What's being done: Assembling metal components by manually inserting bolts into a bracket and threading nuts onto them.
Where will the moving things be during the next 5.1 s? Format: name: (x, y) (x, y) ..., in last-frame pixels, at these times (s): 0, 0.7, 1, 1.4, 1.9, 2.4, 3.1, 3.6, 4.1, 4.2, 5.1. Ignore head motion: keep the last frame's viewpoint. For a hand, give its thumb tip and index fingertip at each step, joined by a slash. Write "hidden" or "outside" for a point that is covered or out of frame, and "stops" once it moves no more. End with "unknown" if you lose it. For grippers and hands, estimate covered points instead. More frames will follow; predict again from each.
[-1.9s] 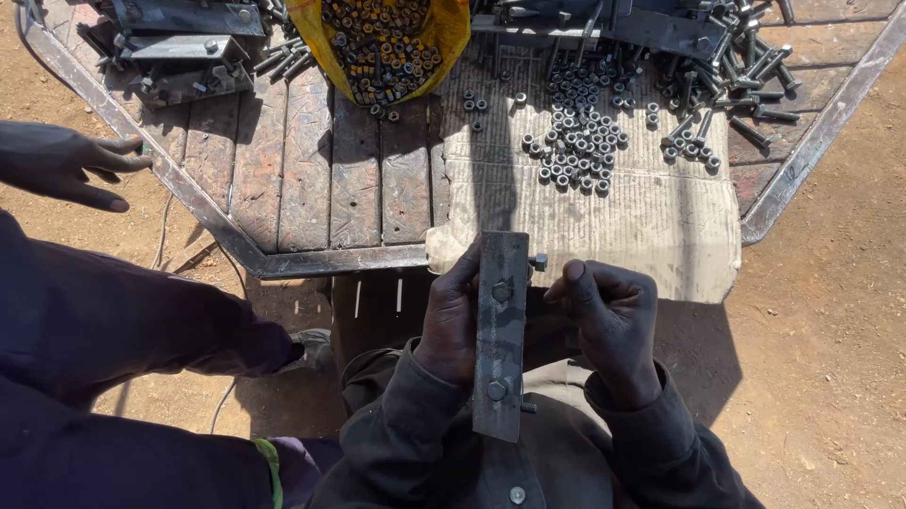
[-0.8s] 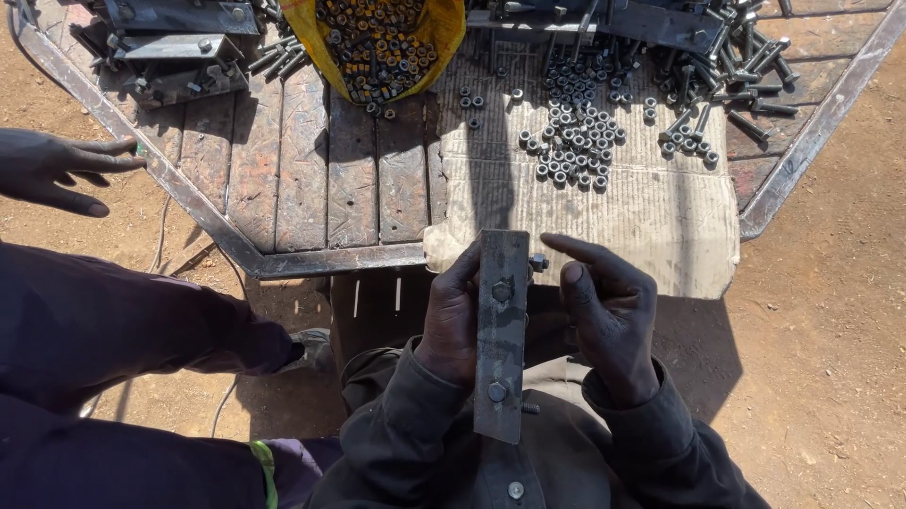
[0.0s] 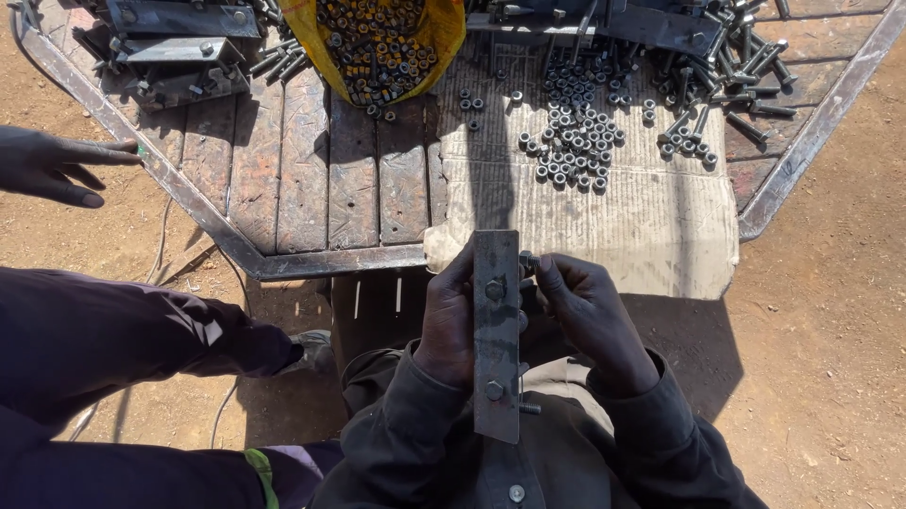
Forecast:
steel angle bracket with bolts: (495, 335) (486, 323) (483, 326) (487, 326) (487, 325) (487, 328) (494, 331) (487, 330) (485, 330) (483, 328) (468, 311)
steel hex bolt: (529, 407) (530, 384) (526, 388) (524, 391) (524, 392) (524, 400) (531, 408) (523, 403) hidden hidden hidden
steel hex nut: (527, 263) (496, 241) (498, 249) (500, 249) (500, 247) (501, 256) (506, 262) (491, 257) (484, 259) (485, 258) (457, 234)
steel hex nut: hidden (578, 256) (562, 261) (542, 269) (547, 267) (547, 273) (559, 280) (543, 273) (535, 276) (530, 274) (492, 250)
left hand: (486, 237)/(522, 258) (507, 262)/(510, 254) (493, 251)/(508, 249) (476, 251)/(511, 252) (466, 251)/(511, 252) (468, 255)/(510, 251) (469, 258)/(517, 255) (455, 254)/(503, 249) (449, 253)/(497, 251) (450, 251)/(494, 251) (417, 226)/(469, 229)
right hand: (540, 260)/(526, 299) (575, 260)/(559, 234) (573, 240)/(545, 247) (543, 273)/(540, 258) (544, 273)/(553, 271) (534, 271)/(531, 261) (608, 236)/(560, 246) (585, 256)/(546, 255) (580, 258)/(541, 287) (565, 260)/(530, 256) (511, 289)/(496, 330)

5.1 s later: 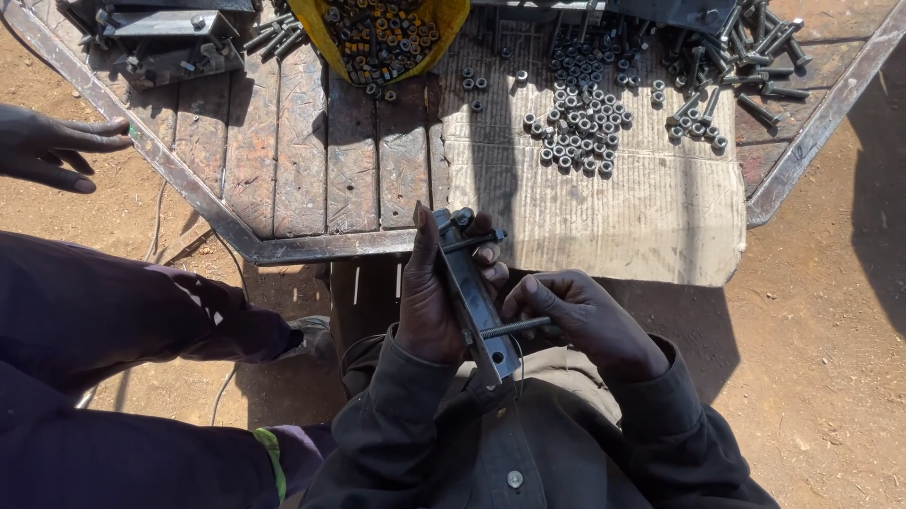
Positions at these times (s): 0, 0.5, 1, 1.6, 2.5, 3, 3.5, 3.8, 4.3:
steel angle bracket with bolts: (473, 297) (508, 291) (478, 276) (475, 275) (474, 273) (470, 273) (449, 266) (457, 275) (478, 276)
steel hex nut: (462, 218) (468, 219) (444, 188) (434, 189) (462, 179) (452, 204) (432, 198) (453, 206) hidden
steel hex nut: (498, 235) (503, 238) (497, 211) (500, 210) (508, 205) (503, 214) (482, 216) (491, 236) (421, 216)
steel hex nut: hidden hidden (564, 256) (541, 271) (537, 275) (529, 283) (500, 279) (498, 298) hidden
left hand: (421, 209)/(474, 213) (518, 255)/(520, 251) (501, 267)/(488, 229) (514, 291)/(488, 236) (517, 291)/(496, 229) (512, 295)/(493, 231) (478, 266)/(467, 228) (454, 234)/(478, 227) (497, 257)/(478, 244)
right hand: (518, 274)/(502, 316) (565, 239)/(556, 258) (565, 248)/(548, 235) (533, 274)/(534, 252) (569, 250)/(533, 255) (573, 252)/(541, 270) (512, 328)/(525, 335) (491, 357)/(494, 338) (564, 318)/(573, 290)

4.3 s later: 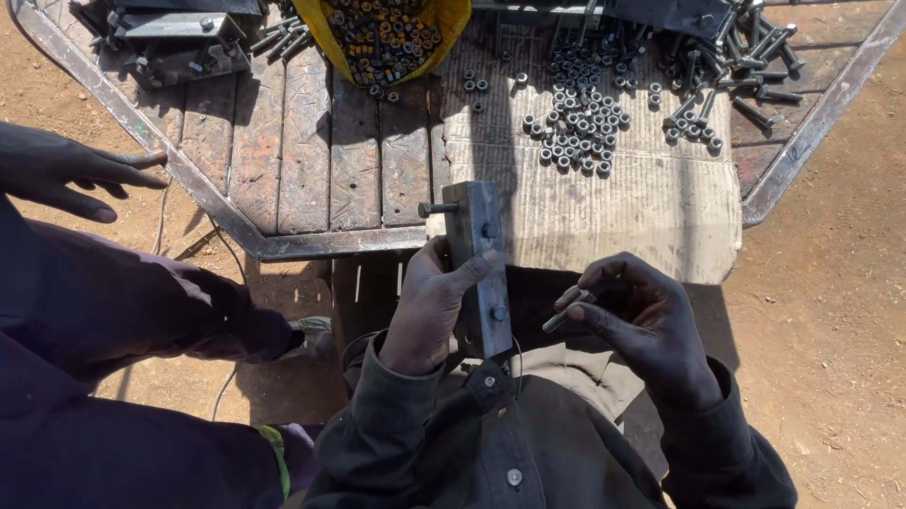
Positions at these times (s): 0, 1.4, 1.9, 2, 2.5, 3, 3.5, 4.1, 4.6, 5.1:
steel angle bracket with bolts: (480, 269) (455, 252) (459, 257) (460, 256) (462, 258) (462, 259) (470, 260) (473, 261) (468, 258) (429, 251)
steel hex bolt: (566, 311) (530, 309) (512, 315) (513, 318) (513, 318) (512, 319) (519, 323) (518, 329) (517, 326) (482, 309)
steel hex nut: hidden hidden hidden hidden hidden (501, 296) (507, 298) (511, 302) (509, 297) (476, 284)
left hand: (499, 250)/(480, 238) (425, 228)/(454, 230) (435, 227)/(465, 229) (436, 228)/(464, 230) (425, 226)/(475, 249) (425, 227)/(471, 255) (435, 226)/(483, 258) (438, 225)/(487, 258) (436, 226)/(487, 241) (399, 223)/(447, 226)
right hand: (564, 310)/(573, 283) (521, 322)/(529, 296) (514, 323)/(513, 301) (511, 324)/(511, 303) (515, 327)/(511, 309) (515, 328)/(513, 310) (519, 333)/(518, 310) (519, 326)/(525, 329) (536, 319)/(513, 309) (510, 337)/(523, 323)

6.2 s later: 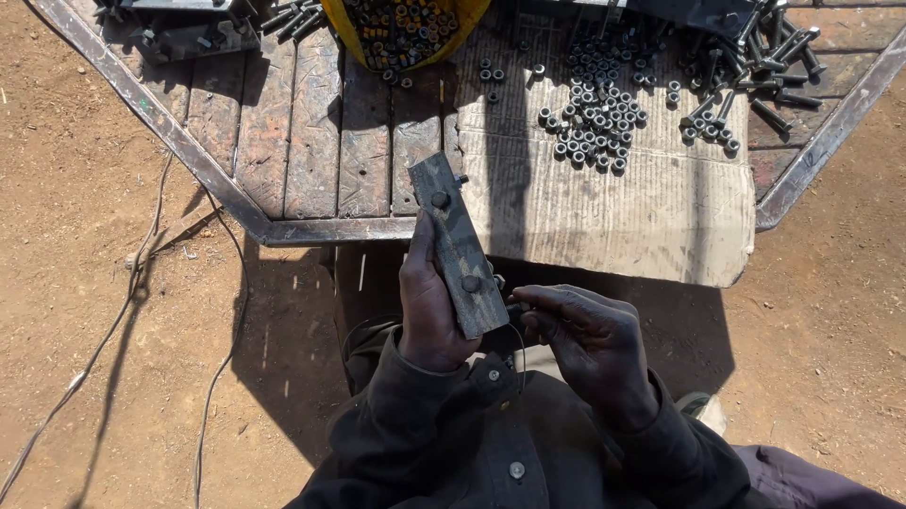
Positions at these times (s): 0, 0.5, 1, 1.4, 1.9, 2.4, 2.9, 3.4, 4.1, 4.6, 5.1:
steel angle bracket with bolts: (457, 246) (462, 250) (461, 254) (462, 256) (461, 256) (460, 255) (460, 254) (473, 258) (466, 257) stops
steel hex bolt: (510, 307) (515, 316) stops
steel hex nut: (521, 305) (525, 315) (523, 318) (523, 317) (525, 319) (539, 319) (527, 316) stops
left hand: (434, 217)/(471, 222) (425, 219)/(471, 239) (423, 222)/(471, 238) (423, 223)/(471, 243) (423, 223)/(471, 240) (424, 223)/(466, 228) (425, 221)/(468, 229) (434, 224)/(486, 259) (431, 222)/(487, 232) (431, 220)/(481, 238) (428, 220)/(475, 242)
right hand: (521, 308)/(514, 288) (530, 318)/(514, 301) (522, 324)/(518, 310) (523, 323)/(519, 309) (523, 327)/(519, 308) (533, 329)/(539, 315) (517, 338)/(540, 332) (525, 315)/(532, 334) (553, 301)/(531, 323) (525, 315)/(528, 339) (527, 346)/(549, 261)

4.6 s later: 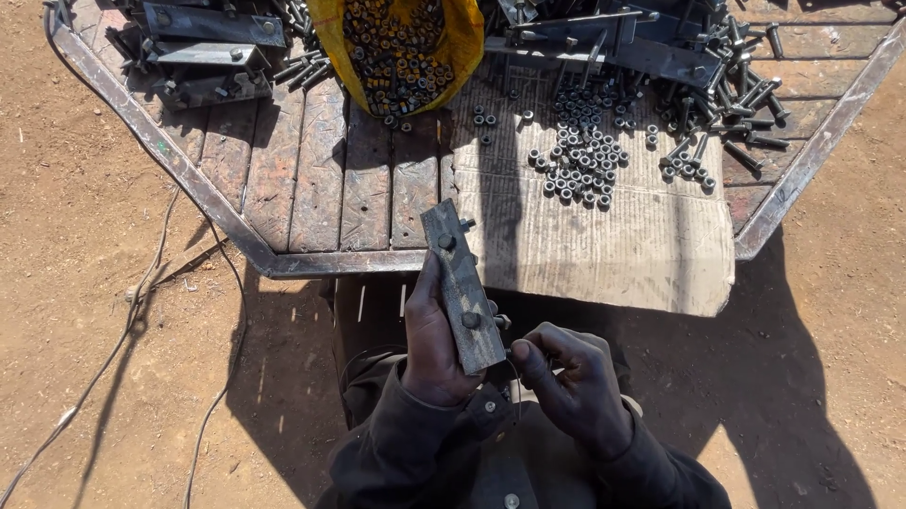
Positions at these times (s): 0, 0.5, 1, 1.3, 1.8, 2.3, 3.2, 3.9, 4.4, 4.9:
steel angle bracket with bolts: (462, 287) (459, 284) (462, 287) (462, 284) (398, 255) (214, 37) (228, 38) stops
steel angle bracket with bolts: (544, 51) (544, 51) (544, 51) (544, 51) (544, 51) (544, 51) (544, 51) (541, 89) (510, 211) (494, 278)
left hand: (429, 254)/(476, 271) (426, 253)/(470, 274) (428, 255)/(474, 280) (427, 252)/(474, 270) (377, 233)/(379, 232) (164, 8)/outside (518, 96)/(527, 96) (524, 89)/(527, 99) (486, 181)/(497, 184) (475, 206)/(516, 224)
right hand: (517, 343)/(521, 367) (519, 372)/(538, 291) (516, 363)/(540, 288) (516, 355)/(519, 311) (531, 336)/(523, 328) (531, 324)/(523, 318) (575, 188)/(584, 163) (596, 186)/(603, 171) (618, 176)/(614, 167) (591, 188)/(595, 196)

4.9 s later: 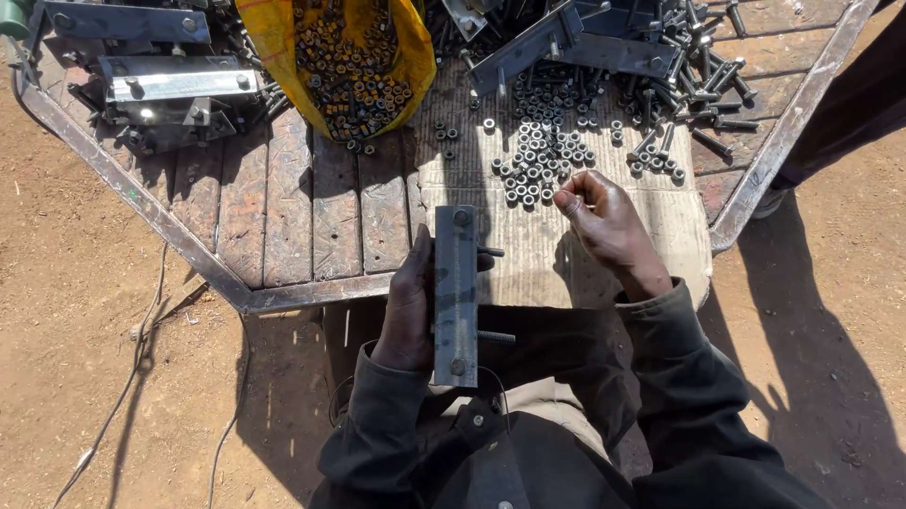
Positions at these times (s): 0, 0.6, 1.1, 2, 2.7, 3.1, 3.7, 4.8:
steel angle bracket with bolts: (456, 296) (466, 311) (469, 316) (463, 314) (466, 318) (456, 289) (425, 291) (422, 291)
steel hex nut: (563, 195) (523, 248) (526, 265) (510, 269) (505, 268) (477, 257) (437, 242) (433, 242)
steel hex nut: hidden hidden hidden hidden hidden (545, 277) hidden (497, 300)
left hand: (429, 225)/(474, 239) (448, 237)/(483, 227) (442, 245)/(484, 240) (434, 249)/(471, 252) (433, 249)/(475, 251) (418, 248)/(447, 245) (430, 256)/(426, 258) (421, 252)/(421, 263)
right hand: (554, 191)/(562, 197) (522, 254)/(516, 242) (585, 233)/(540, 242) (540, 261)/(510, 271) (536, 259)/(510, 253) (546, 265)/(534, 242) (518, 285)/(500, 259) (482, 310)/(499, 306)

